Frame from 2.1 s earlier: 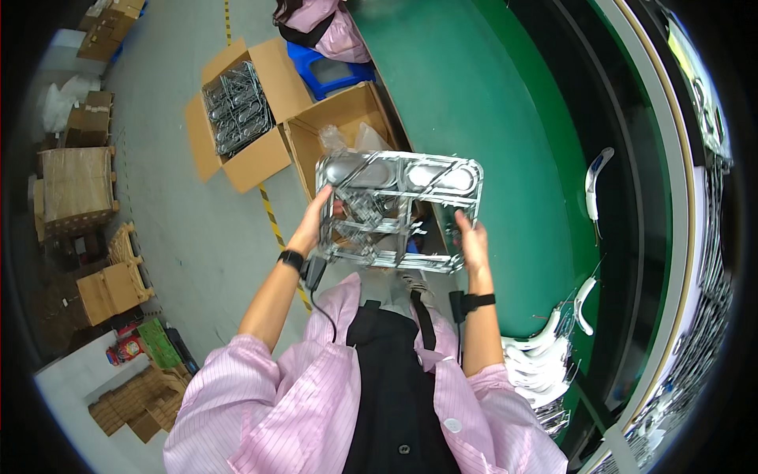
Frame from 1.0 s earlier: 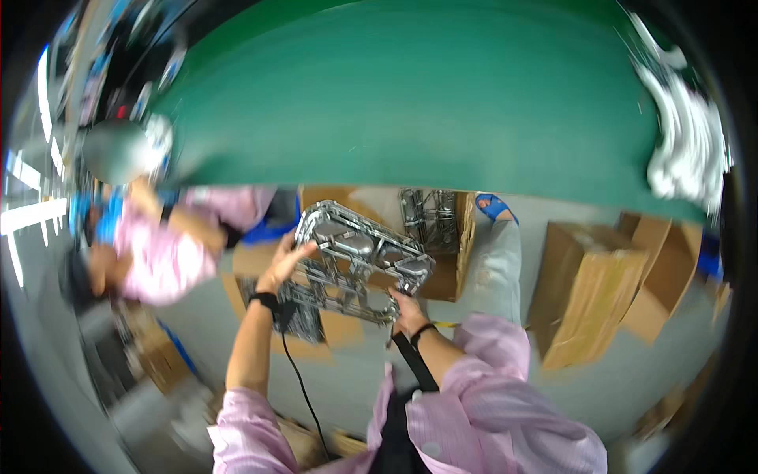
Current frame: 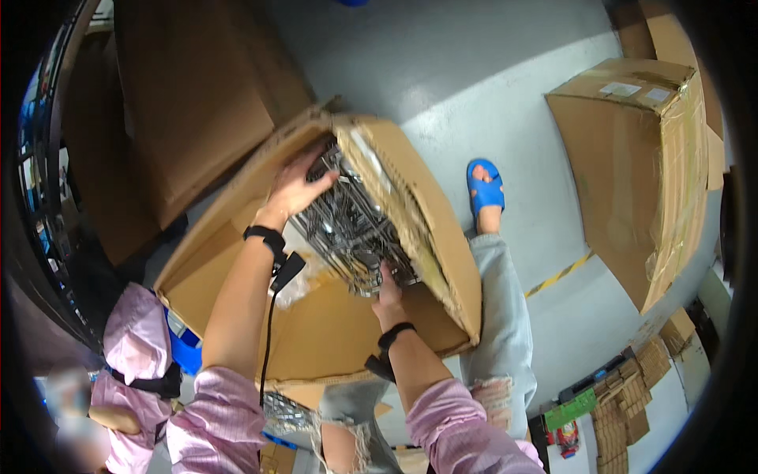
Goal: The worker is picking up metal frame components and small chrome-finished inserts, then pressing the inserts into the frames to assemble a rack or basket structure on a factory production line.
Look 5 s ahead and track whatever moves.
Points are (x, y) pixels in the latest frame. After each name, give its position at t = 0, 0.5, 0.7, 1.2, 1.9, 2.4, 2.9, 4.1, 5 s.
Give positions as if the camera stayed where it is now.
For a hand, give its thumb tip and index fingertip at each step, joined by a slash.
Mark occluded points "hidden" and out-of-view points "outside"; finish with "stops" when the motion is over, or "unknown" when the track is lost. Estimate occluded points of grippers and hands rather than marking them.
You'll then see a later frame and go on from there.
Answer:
left hand: (337, 177)/(320, 151) (354, 283)/(327, 259) (370, 388)/(347, 357) (331, 437)/(326, 391) unknown
right hand: (389, 266)/(385, 263) (382, 291)/(380, 291) (400, 351)/(386, 345) unknown

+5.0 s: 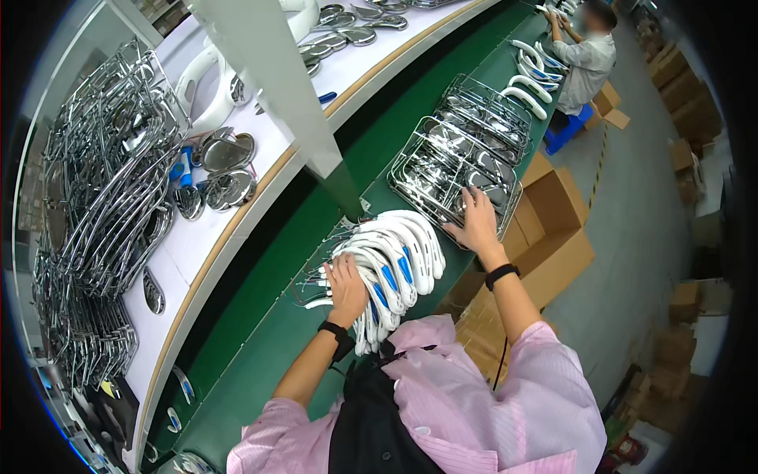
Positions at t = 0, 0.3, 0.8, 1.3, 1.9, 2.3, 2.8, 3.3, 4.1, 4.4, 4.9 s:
chrome frame with inserts: (454, 184) (453, 180) (458, 177) (478, 169) (290, 360) (267, 398) (262, 389) (250, 380) (272, 372) (270, 372) (265, 371)
chrome teardrop insert: hidden hidden hidden hidden hidden (292, 394) (288, 383) (281, 391) (290, 353) (294, 342) (294, 342)
left hand: (360, 280)/(351, 256) (358, 288)/(343, 262) (355, 295)/(343, 280) (332, 306)/(319, 292) (296, 372)/(278, 349) (258, 420)/(269, 407) (260, 411)/(268, 403) (252, 401)/(260, 391) (271, 384)/(283, 378) (268, 386)/(281, 379) (262, 391)/(271, 383)
right hand: (452, 222)/(467, 190) (437, 212)/(450, 175) (454, 211)/(462, 179) (482, 214)/(482, 173) (366, 385)/(325, 349) (272, 356)/(268, 375) (281, 363)/(279, 362) (292, 387)/(283, 372) (282, 380)/(273, 370) (288, 375)/(286, 372) (301, 391)/(296, 386)

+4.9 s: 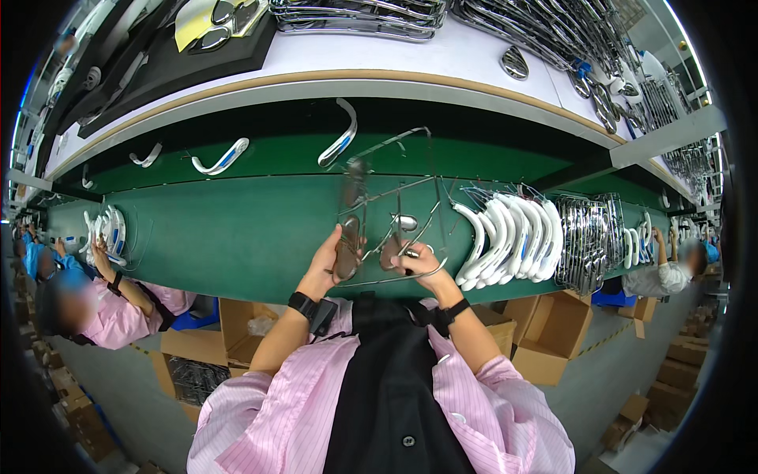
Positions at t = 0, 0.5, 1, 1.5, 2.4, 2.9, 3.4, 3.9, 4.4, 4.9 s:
chrome frame with inserts: (391, 211) (280, 240) (253, 250) (261, 243) stops
chrome frame with inserts: hidden hidden (586, 237) (588, 235) (582, 242) (595, 239) (614, 233) (617, 242) (604, 252) (588, 276)
white curved plastic part: (343, 134) (343, 134) (343, 134) (343, 134) (399, 159) (483, 223) (478, 227) stops
white curved plastic part: (224, 159) (224, 159) (224, 159) (224, 159) (224, 159) (224, 159) (224, 159) (224, 159) (224, 159) (363, 147)
chrome teardrop insert: (406, 222) (406, 222) (406, 222) (406, 222) (406, 222) (406, 222) (406, 222) (407, 217) (375, 219) (350, 219)
bunch of chrome teardrop inserts: (394, 252) (410, 244) (416, 250) (416, 250) (416, 250) (416, 250) (416, 250) (404, 248) (384, 265) (355, 253)
left hand: (335, 226)/(351, 228) (241, 242)/(247, 249) (224, 262)/(211, 260) (306, 240)/(295, 227) (395, 176)/(387, 168) (467, 259)/(458, 249) (469, 257)/(455, 238) (444, 238)/(431, 214) (391, 252)/(393, 224) (361, 175)/(356, 147)
right hand: (393, 261)/(389, 253) (412, 253)/(415, 241) (504, 242)/(522, 233) (575, 266)/(585, 266) (573, 271)/(588, 264) (587, 258)/(602, 249) (601, 257)/(619, 247) (598, 280)/(618, 267) (578, 299)/(601, 284) (555, 320)/(581, 305)

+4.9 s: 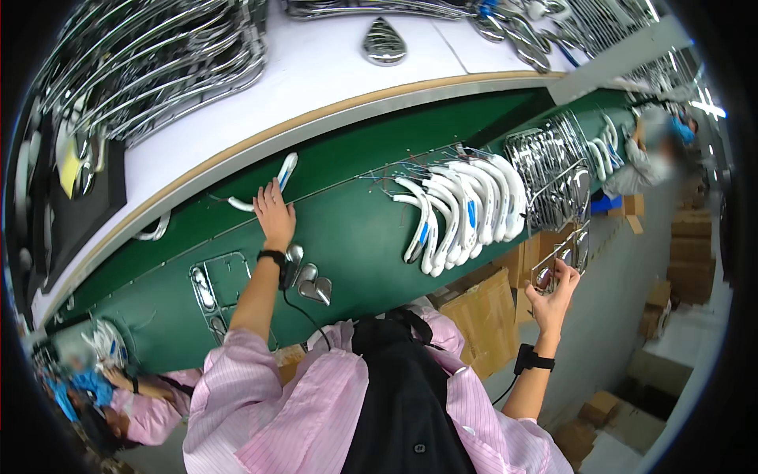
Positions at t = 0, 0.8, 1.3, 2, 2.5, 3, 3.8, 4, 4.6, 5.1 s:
chrome frame with inserts: (557, 231) (573, 251) (575, 248) (368, 285) (259, 310) (280, 289) (300, 285) (299, 288) (280, 281) (308, 283)
white curved plastic part: (272, 187) (503, 231) (539, 205) hidden hidden hidden hidden hidden hidden hidden
chrome teardrop insert: hidden hidden hidden hidden hidden hidden (352, 257) (359, 258) (359, 286) (357, 274)
left hand: (290, 203)/(273, 179) (390, 253)/(410, 229) (434, 230)/(437, 232) (381, 312)/(371, 271) (218, 330)/(240, 305) (234, 284)/(242, 271) (249, 291)/(264, 274) (249, 288)/(269, 272) (241, 293)/(255, 282) (262, 287)/(274, 281)
right hand: (533, 283)/(559, 260) (536, 299)/(562, 284) (533, 288)/(559, 265) (417, 311)/(410, 267) (354, 280)/(341, 254) (343, 274)/(325, 247) (367, 245)/(344, 239) (369, 248)/(335, 239) (371, 304)/(354, 274) (350, 288)/(339, 281)

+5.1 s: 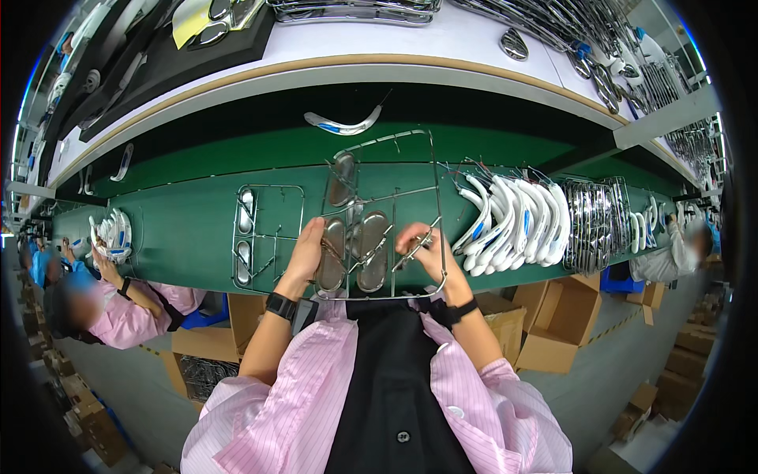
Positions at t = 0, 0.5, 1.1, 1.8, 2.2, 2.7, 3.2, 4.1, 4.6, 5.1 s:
chrome frame with inserts: (381, 217) (386, 218) (369, 192) (281, 228) (256, 242) (268, 226) (266, 234) stops
chrome frame with inserts: hidden hidden hidden hidden (590, 211) (594, 222) (636, 221) (469, 221) (356, 201) (382, 172)
chrome teardrop insert: (415, 241) (412, 223) (409, 207) stops
bunch of chrome teardrop inserts: hidden hidden (400, 248) (393, 233) (383, 234) stops
left hand: (320, 218)/(330, 221) (324, 220)/(334, 224) (309, 208)/(320, 219) (236, 233)/(243, 239) (220, 242)/(219, 243) (273, 210)/(258, 199) (423, 219)/(411, 202) (361, 229)/(378, 229) (297, 215)/(309, 216) (313, 201)/(326, 206)
right hand: (407, 247)/(399, 238) (397, 221)/(388, 211) (393, 258)/(390, 242) (396, 234)/(399, 224) (446, 239)/(451, 225) (578, 246)/(593, 242) (605, 243)/(617, 239) (496, 220)/(468, 208) (410, 241)/(411, 225) (435, 223)/(428, 199)

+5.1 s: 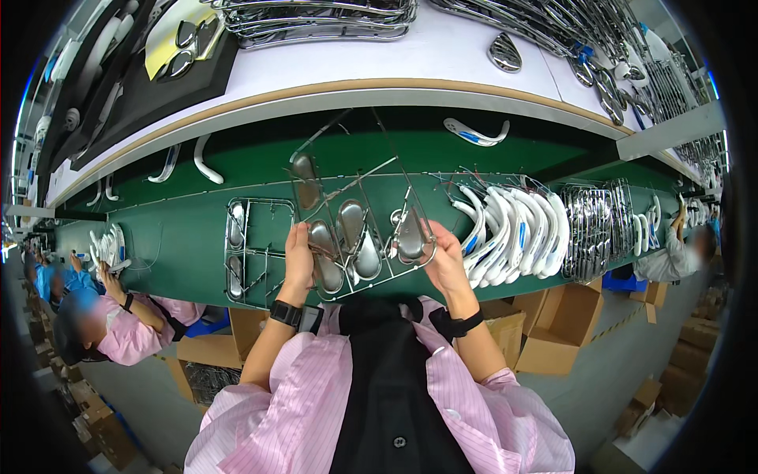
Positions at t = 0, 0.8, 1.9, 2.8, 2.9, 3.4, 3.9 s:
chrome frame with inserts: (359, 207) (369, 210) (258, 228) (259, 249) stops
white curved plastic part: (477, 136) (477, 136) (477, 136) (477, 136) (484, 139) (508, 151) (524, 159)
bunch of chrome teardrop inserts: (410, 237) (404, 257) (395, 242) (414, 240) stops
left hand: (300, 223)/(313, 226) (313, 223)/(321, 230) (231, 256)/(241, 256) (293, 252)/(296, 246) (288, 252)/(294, 248) (322, 211)/(308, 208) (289, 162)/(282, 165)
right hand: (422, 248)/(415, 221) (393, 273)/(395, 246) (395, 250)/(399, 233) (473, 211)/(474, 205) (500, 196)/(499, 192) (495, 114)/(505, 111) (503, 182)/(503, 168)

